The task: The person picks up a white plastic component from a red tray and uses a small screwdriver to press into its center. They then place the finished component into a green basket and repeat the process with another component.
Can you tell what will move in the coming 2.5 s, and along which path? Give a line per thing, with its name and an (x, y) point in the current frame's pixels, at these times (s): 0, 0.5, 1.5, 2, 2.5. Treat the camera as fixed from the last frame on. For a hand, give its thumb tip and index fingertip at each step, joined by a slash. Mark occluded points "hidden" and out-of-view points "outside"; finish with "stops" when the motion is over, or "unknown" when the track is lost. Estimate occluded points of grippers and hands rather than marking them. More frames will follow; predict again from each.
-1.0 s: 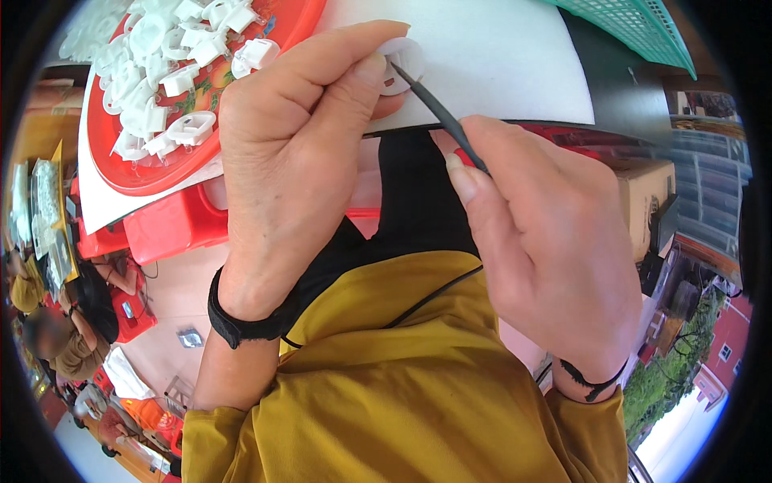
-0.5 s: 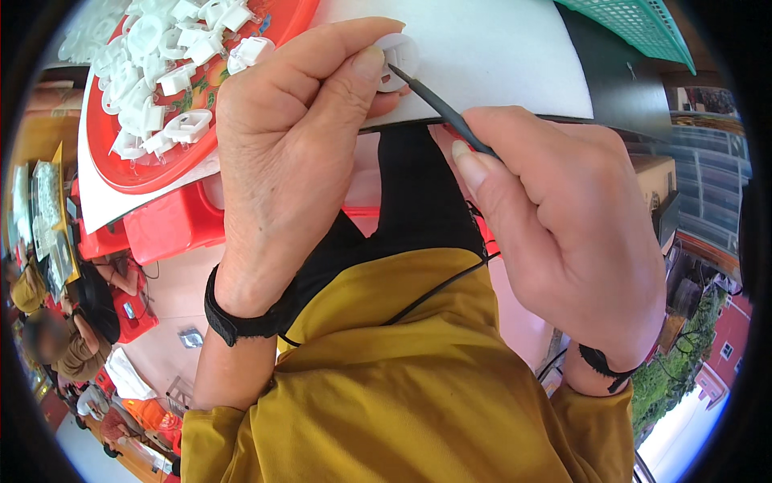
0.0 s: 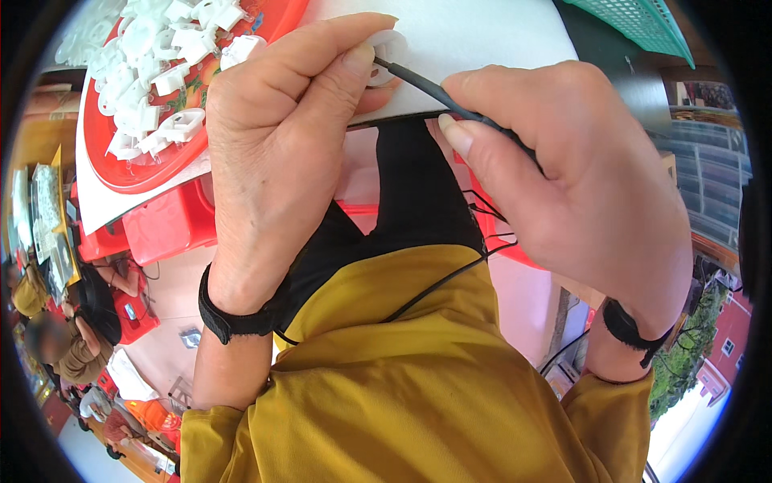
small dark screwdriver: (449, 103) (423, 104) (440, 34) stops
left hand: (380, 43)/(396, 9) (387, 55)/(407, 20) (333, 50)/(372, 17) (335, 50)/(371, 19) (330, 42)/(367, 16)
right hand: (457, 131)/(457, 117) (468, 161)/(436, 92) (398, 70)/(394, 69) (406, 71)/(399, 68) (409, 76)/(400, 71)

